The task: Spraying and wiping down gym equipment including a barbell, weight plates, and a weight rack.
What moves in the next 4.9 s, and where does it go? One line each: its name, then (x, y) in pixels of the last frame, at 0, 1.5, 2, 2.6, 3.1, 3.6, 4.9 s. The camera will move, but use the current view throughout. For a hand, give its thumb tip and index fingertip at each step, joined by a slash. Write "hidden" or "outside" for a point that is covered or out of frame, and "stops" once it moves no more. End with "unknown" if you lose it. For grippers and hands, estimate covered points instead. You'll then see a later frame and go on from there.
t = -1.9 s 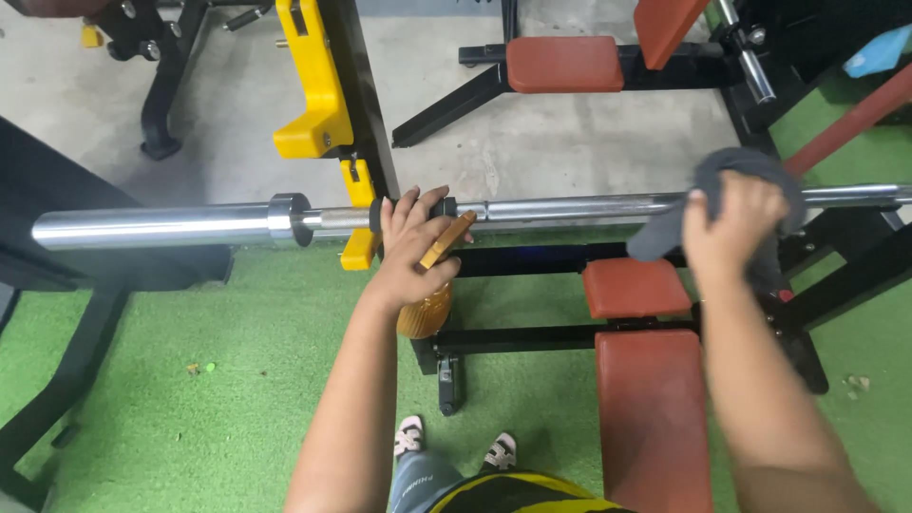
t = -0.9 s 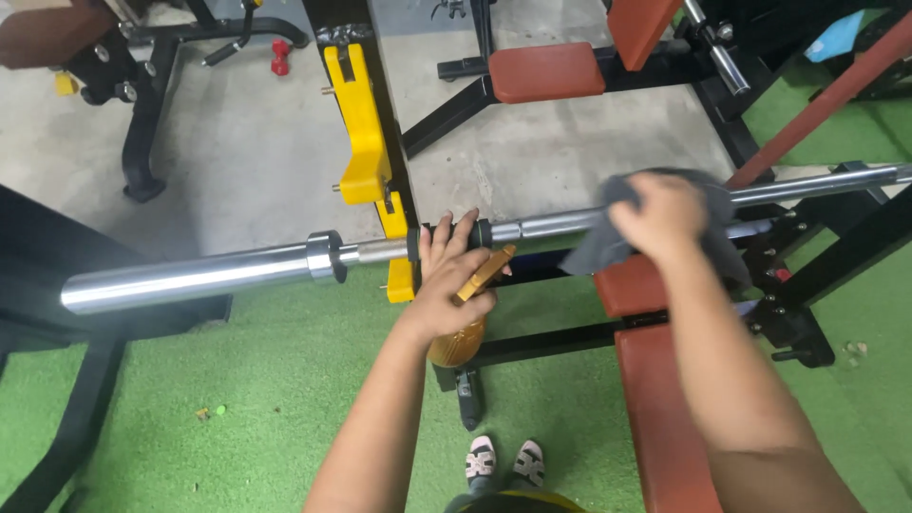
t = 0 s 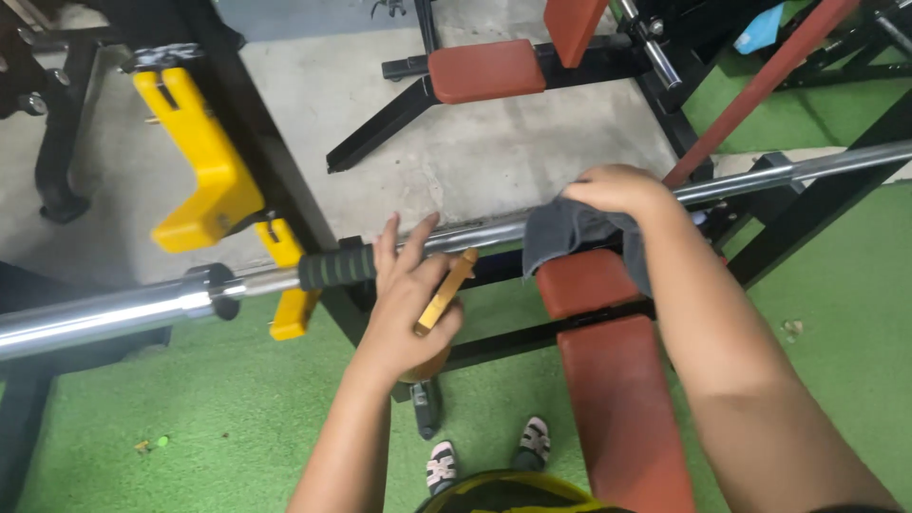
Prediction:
gold spray bottle: (433, 331) (499, 310) (496, 302) (477, 297) (532, 294) (480, 324) (430, 314)
dark gray cloth: (584, 235) (654, 236) (724, 197) (726, 178) (703, 202) (654, 231) (527, 238)
left hand: (456, 313)/(461, 267) (525, 269)/(555, 229) (518, 260)/(546, 222) (502, 260)/(524, 210) (554, 255)/(576, 223) (541, 297)/(554, 272) (486, 279)/(500, 262)
right hand: (566, 187)/(581, 188) (658, 232)/(686, 208) (731, 189)/(756, 181) (761, 147)/(741, 146) (743, 163)/(779, 181) (655, 202)/(689, 180) (525, 255)/(541, 227)

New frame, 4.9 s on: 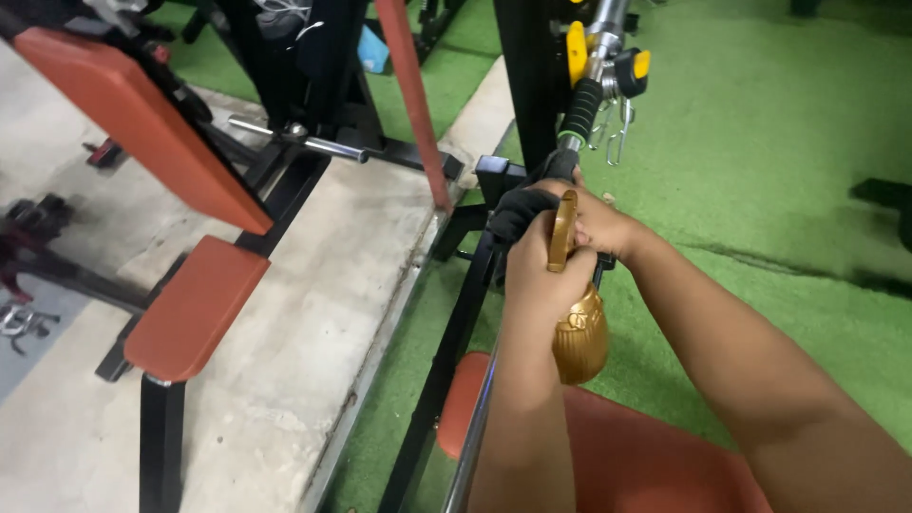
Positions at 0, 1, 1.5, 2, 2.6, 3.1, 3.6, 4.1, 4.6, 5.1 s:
gold spray bottle: (577, 313) (585, 256) (579, 202) (570, 226) (595, 225) (578, 210) (564, 242) (576, 256) (612, 280) (640, 316)
dark gray cloth: (527, 211) (563, 176) (548, 145) (550, 164) (577, 158) (556, 146) (550, 146) (558, 168) (556, 166) (492, 277)
left hand: (586, 245)/(578, 225) (587, 203)/(577, 183) (565, 178)/(555, 160) (559, 189)/(545, 172) (589, 181)/(570, 160) (567, 159)/(550, 140) (538, 197)/(517, 176) (548, 215)/(531, 200) (596, 271)/(556, 253) (614, 307)/(579, 296)
right hand: (544, 221)/(524, 196) (558, 168)/(530, 144) (554, 154)/(532, 125) (544, 164)/(516, 151) (564, 161)/(564, 138) (540, 140)/(536, 121) (537, 128)/(525, 111) (537, 160)/(527, 131) (580, 179)/(572, 162) (479, 281)/(442, 260)

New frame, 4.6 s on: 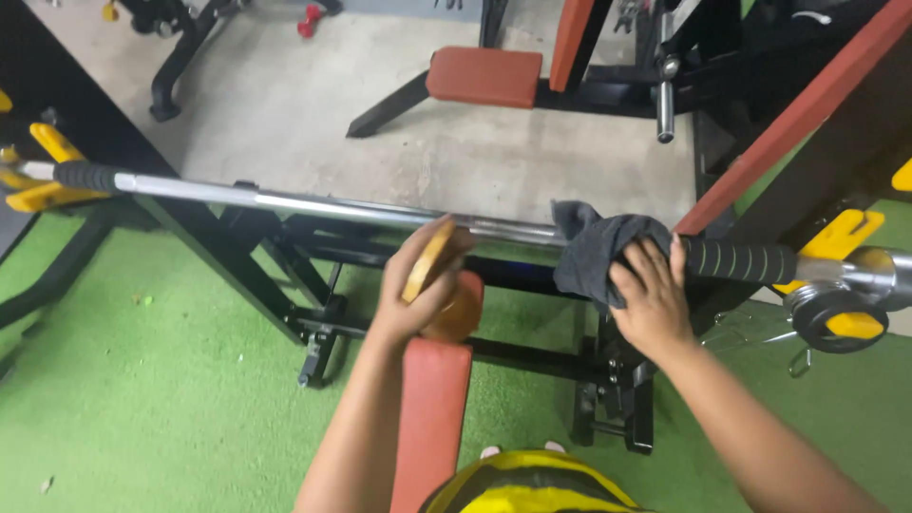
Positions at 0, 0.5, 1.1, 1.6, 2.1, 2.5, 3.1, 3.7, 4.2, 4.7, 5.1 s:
gold spray bottle: (446, 289) (421, 327) (442, 332) (458, 338) (510, 326) (498, 320) (417, 325) (456, 322) (461, 315) (473, 313) (480, 315)
dark gray cloth: (606, 254) (462, 224) (607, 208) (563, 229) (643, 297) (636, 293) (474, 299) (624, 243) (627, 240) (606, 246) (669, 234)
black ribbed foam bar pad: (741, 262) (741, 262) (741, 262) (741, 262) (685, 258) (647, 254) (447, 241) (443, 244) (452, 243) (464, 240) (471, 242)
left hand: (450, 270)/(450, 221) (425, 302)/(419, 256) (459, 308)/(453, 276) (479, 310)/(474, 271) (541, 287)/(532, 242) (527, 281)/(518, 240) (441, 290)/(432, 256) (495, 298)/(506, 257) (496, 293)/(508, 243) (508, 288)/(515, 239) (514, 290)/(521, 242)
right hand: (610, 293)/(612, 265) (446, 205)/(463, 176) (586, 239)/(603, 214) (545, 186)/(564, 169) (658, 287)/(724, 250) (644, 280)/(721, 252) (472, 309)/(499, 228) (603, 243)/(632, 217) (622, 224)/(643, 204) (542, 239)/(561, 202) (674, 208)/(706, 192)

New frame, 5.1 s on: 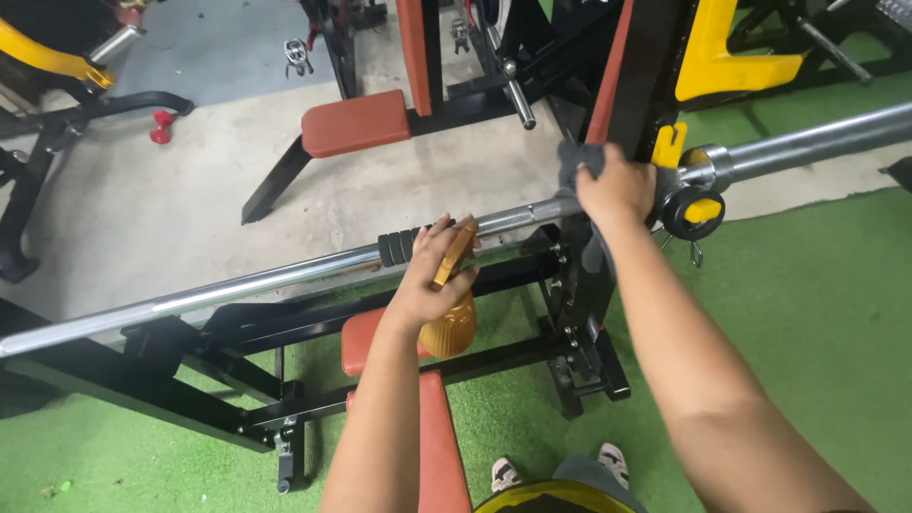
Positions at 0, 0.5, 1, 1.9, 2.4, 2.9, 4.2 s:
gold spray bottle: (449, 308) (453, 299) (585, 294) (586, 270) (641, 247) (592, 201) (529, 129)
dark gray cloth: (587, 182) (578, 209) (736, 217) (646, 234) (706, 167) (635, 12) (689, 27)
black ribbed foam bar pad: (418, 244) (386, 256) (328, 289) stops
black ring barbell collar: (694, 212) (694, 212) (694, 212) (642, 222) (735, 189) (705, 122) (616, 54)
left hand: (472, 275)/(463, 228) (460, 260)/(456, 225) (614, 261)/(584, 212) (608, 233)/(581, 190) (647, 205)/(625, 151) (624, 130)/(608, 71) (592, 43)/(576, 17)
right hand: (582, 158)/(603, 137) (619, 194)/(628, 163) (778, 195)/(746, 174) (666, 206)/(664, 184) (723, 142)/(724, 98) (642, 10)/outside (716, 15)/outside

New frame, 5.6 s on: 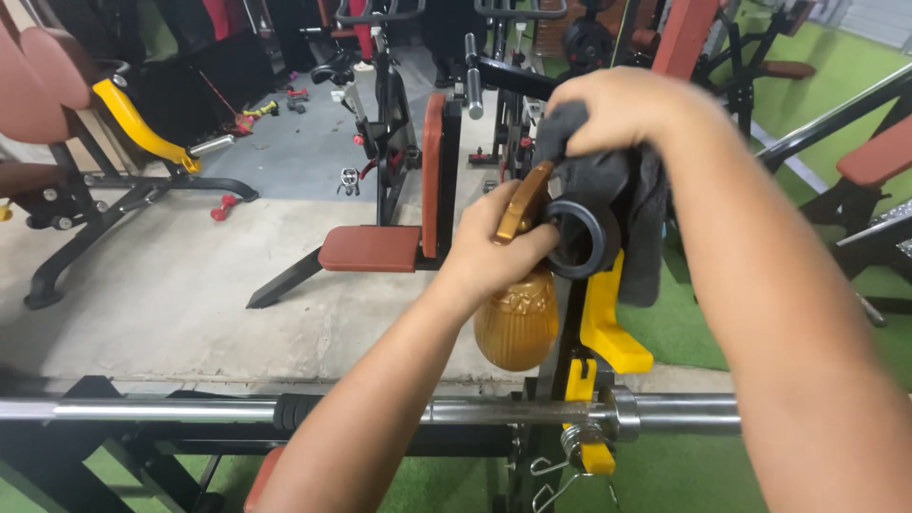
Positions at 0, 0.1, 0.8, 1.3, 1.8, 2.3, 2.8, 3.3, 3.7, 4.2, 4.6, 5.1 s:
gold spray bottle: (517, 292) (517, 298) (516, 288) (515, 294) (516, 298) (511, 295) (510, 298) (514, 300) (512, 304) (520, 306) (550, 287) (539, 324)
dark gray cloth: (613, 178) (617, 162) (628, 251) (619, 133) (610, 159) (614, 173) (638, 181) (618, 161) (639, 116) (659, 143) (673, 161) (577, 188)
black ring barbell collar: (581, 237) (579, 239) (566, 229) (572, 240) (570, 246) (554, 241) (552, 245) (556, 247) (549, 253) (551, 252) (585, 231) (578, 270)
left hand: (552, 230)/(539, 206) (548, 235)/(539, 207) (541, 228)/(540, 195) (541, 237)/(539, 196) (541, 243)/(536, 202) (531, 240)/(527, 194) (530, 245)/(525, 211) (533, 244)/(526, 211) (530, 248)/(526, 217) (531, 251)/(526, 228) (561, 230)/(561, 202) (558, 268)/(554, 246)
right hand: (574, 154)/(550, 119) (571, 129)/(554, 121) (614, 200)/(574, 216) (637, 108)/(592, 100) (617, 162)/(628, 117) (554, 218)/(541, 187) (562, 232)/(565, 232) (592, 215)/(566, 201) (576, 116)/(582, 88) unknown

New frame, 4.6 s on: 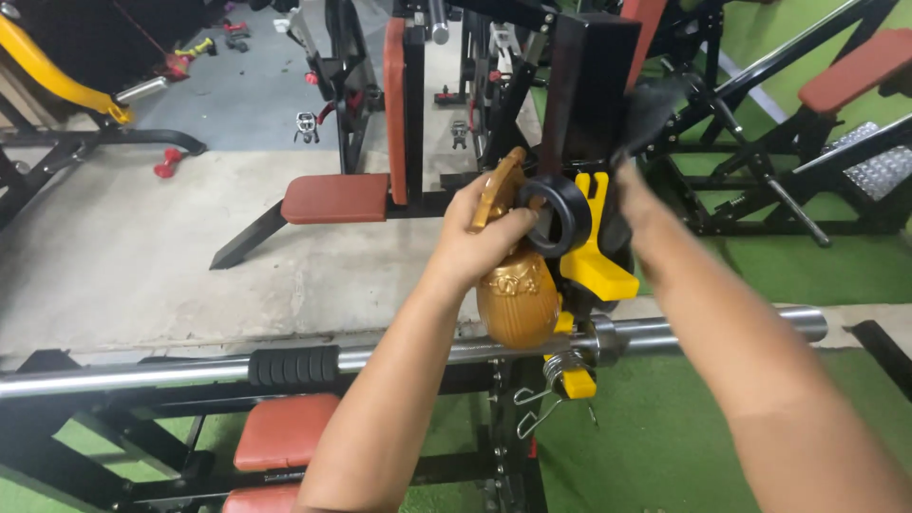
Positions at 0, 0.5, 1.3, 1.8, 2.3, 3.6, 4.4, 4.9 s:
gold spray bottle: (516, 276) (505, 316) (479, 326) (453, 329) (454, 325) (476, 324) (472, 327) (468, 332)
dark gray cloth: (644, 128) (544, 162) (613, 150) (640, 167) (557, 207) (583, 224) (606, 269) (611, 263)
black ring barbell collar: (553, 215) (546, 258) (502, 264) (476, 272) (469, 268) (490, 271) stops
left hand: (527, 216)/(527, 183) (525, 257)/(521, 230) (483, 266)/(483, 237) (459, 277)/(454, 254) (453, 270)/(449, 253) (472, 273)/(461, 251) (468, 278)/(458, 254) (471, 280)/(461, 259)
right hand: (608, 117)/(574, 134) (580, 87)/(537, 111) (593, 147)/(577, 138) (619, 151)/(598, 138) (590, 201)/(578, 183) (632, 189)/(602, 171) (568, 257)/(578, 238) (577, 239)/(593, 230)

